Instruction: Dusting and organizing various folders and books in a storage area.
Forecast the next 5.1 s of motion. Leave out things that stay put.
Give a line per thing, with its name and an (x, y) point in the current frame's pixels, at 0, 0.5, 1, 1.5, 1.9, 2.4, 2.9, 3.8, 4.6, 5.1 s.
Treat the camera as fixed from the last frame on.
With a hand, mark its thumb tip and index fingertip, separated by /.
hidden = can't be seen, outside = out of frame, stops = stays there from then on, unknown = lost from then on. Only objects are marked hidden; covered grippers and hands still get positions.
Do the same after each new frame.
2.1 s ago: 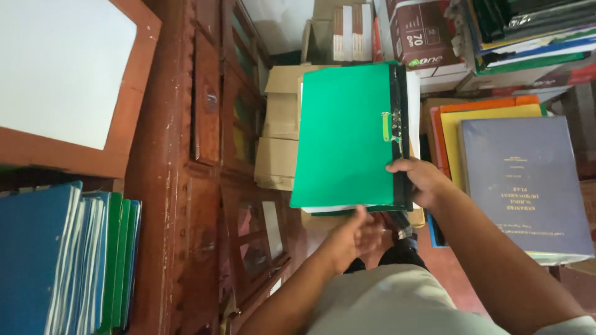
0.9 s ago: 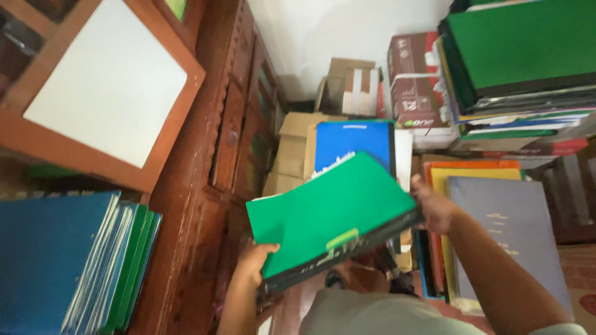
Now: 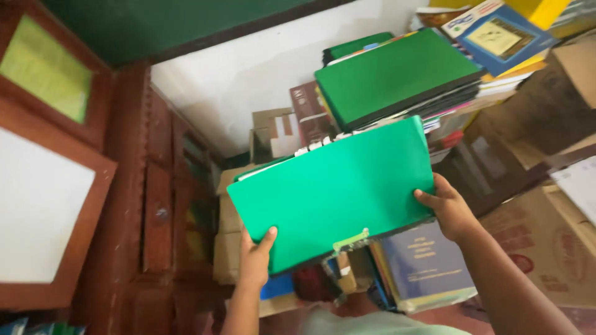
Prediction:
green folder with black spine: (335, 194) (393, 152) (400, 86) (396, 66) (387, 71) (390, 67) stops
red plaid dust cloth: (312, 284) (312, 284) (312, 284) (312, 284) (312, 284) (312, 284) (312, 284) (312, 284) (301, 241) (313, 245)
left hand: (272, 231)/(265, 219) (339, 165)/(328, 160) (346, 91)/(337, 93) (343, 74)/(312, 67) (344, 76)/(320, 56) (318, 109)/(296, 107) (308, 253)/(281, 251) (287, 271)/(267, 265) (296, 281)/(277, 260) (294, 281)/(275, 260)
right hand: (419, 194)/(416, 177) (498, 137)/(494, 126) (503, 57)/(494, 36) (478, 24)/(471, 13) (462, 44)/(453, 35) (502, 45)/(504, 49) (432, 154)/(422, 144) (360, 259)/(348, 249) (305, 270)/(293, 258) (299, 274)/(286, 257)

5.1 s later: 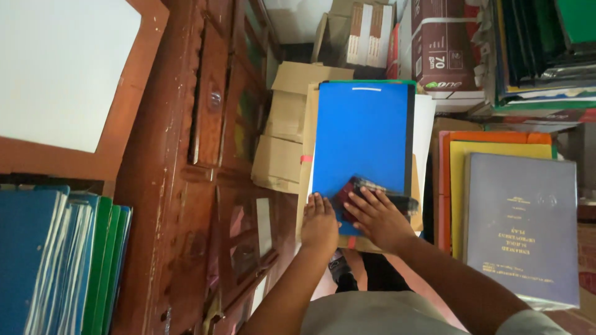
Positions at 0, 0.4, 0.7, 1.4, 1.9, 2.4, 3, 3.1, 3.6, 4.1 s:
red plaid dust cloth: (372, 199) (385, 168) (384, 122) (363, 96) (353, 165) (370, 211) (378, 182) (384, 168) (365, 113) (340, 109)
left hand: (339, 226)/(324, 199) (356, 236)/(329, 188) (358, 231)/(331, 187) (358, 225)/(334, 190) (351, 224)/(328, 188) (317, 211)/(314, 193) (347, 195)/(323, 176) (359, 202)/(329, 176) (364, 199)/(334, 173) (363, 197)/(332, 173)
right hand: (354, 225)/(345, 204) (362, 182)/(360, 161) (359, 131)/(370, 110) (341, 107)/(347, 86) (342, 192)/(331, 171) (361, 247)/(355, 236) (371, 206)/(360, 188) (367, 183)/(370, 160) (349, 130)/(350, 106) (328, 126)/(323, 109)

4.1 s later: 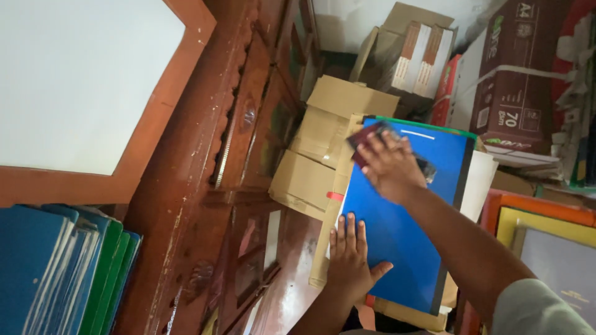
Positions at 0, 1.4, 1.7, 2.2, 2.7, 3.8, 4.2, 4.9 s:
blue folder with black spine: (400, 214) (400, 214) (400, 214) (398, 218) (384, 224) (411, 250) (407, 242) (409, 244)
red plaid dust cloth: (384, 152) (395, 285) (447, 300) (427, 314) (414, 302) outside (446, 279) (456, 201)
left hand: (392, 263)/(360, 224) (350, 239)/(335, 214) (349, 251)/(329, 223) (337, 251)/(326, 230) (319, 250)/(312, 230) (358, 282)/(345, 251) stops
right hand: (366, 168)/(363, 146) (375, 295)/(363, 274) (445, 300)/(432, 285) (440, 291)/(427, 288) (426, 287)/(419, 287) (414, 334)/(401, 326) (436, 273)/(429, 256) (427, 205)/(441, 180)

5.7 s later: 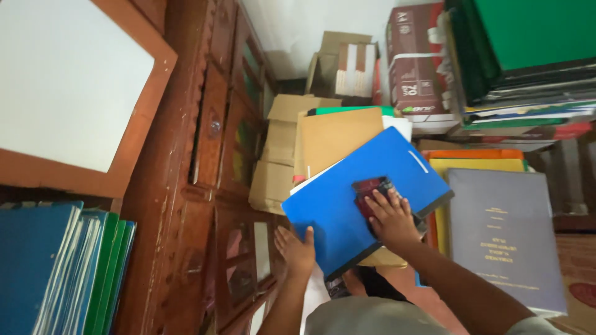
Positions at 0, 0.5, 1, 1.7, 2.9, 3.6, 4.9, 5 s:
blue folder with black spine: (363, 198) (361, 200) (328, 214) (320, 238) (374, 264) (506, 250) outside outside
red plaid dust cloth: (380, 201) (374, 211) (372, 193) (350, 153) (356, 152) stops
left hand: (311, 228)/(280, 228) (316, 228)/(297, 223) (281, 238)/(266, 220) (259, 262)/(245, 241) (300, 271)/(293, 243) (422, 245)/(407, 221) (486, 111)/(465, 71) (499, 94)/(498, 46)
right hand: (372, 220)/(369, 199) (375, 232)/(365, 211) (385, 209)/(379, 201) (374, 191)/(366, 174) (448, 281)/(442, 271) outside outside outside

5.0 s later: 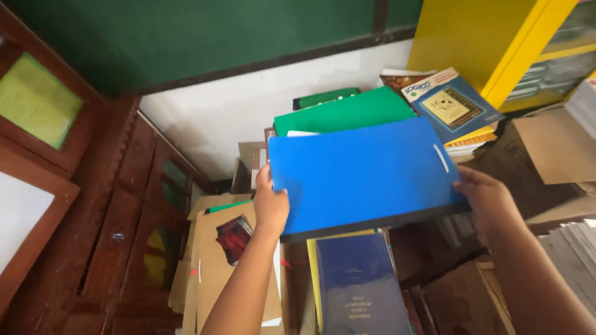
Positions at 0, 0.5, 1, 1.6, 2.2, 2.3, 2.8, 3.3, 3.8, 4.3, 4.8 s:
blue folder with black spine: (367, 180) (360, 138) (349, 135) (355, 135) (298, 164) stops
left hand: (280, 196)/(270, 165) (284, 160)/(267, 132) (289, 153)/(274, 130) (288, 150)/(276, 135) (320, 219)/(298, 199) (319, 241)/(298, 220) (314, 288)/(297, 263) (322, 303)/(309, 276) outside/(306, 313) outside outside
right hand: (460, 184)/(456, 167) (440, 134)/(436, 121) (421, 136)/(414, 125) (433, 138)/(423, 123) (388, 206)/(370, 177) (369, 226)/(352, 203) (355, 281)/(346, 259) (361, 306)/(353, 282) outside/(350, 320) outside outside

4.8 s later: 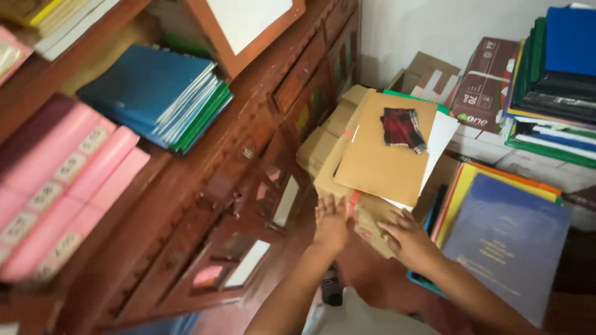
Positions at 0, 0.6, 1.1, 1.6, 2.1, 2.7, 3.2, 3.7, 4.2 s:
red plaid dust cloth: (403, 129) (403, 129) (403, 129) (403, 129) (403, 129) (403, 129) (403, 129) (413, 154) (394, 161)
tan folder with white papers: (387, 149) (387, 149) (387, 149) (393, 138) (391, 148) (398, 149) (400, 158) (398, 154) (398, 149)
left hand: (354, 220)/(343, 199) (328, 185)/(317, 165) (348, 171)/(336, 147) (361, 164)/(341, 145) (356, 169)/(348, 148) (362, 162)/(354, 142) (357, 170)/(356, 150) (381, 180)/(372, 157) (373, 182)/(367, 164)
right hand: (384, 238)/(376, 225) (377, 203)/(373, 190) (400, 189)/(396, 180) (422, 179)/(438, 170) (418, 189)/(427, 185) (438, 173)/(445, 169) (444, 159)/(448, 154) (416, 151)/(429, 134) (385, 169)/(383, 151)

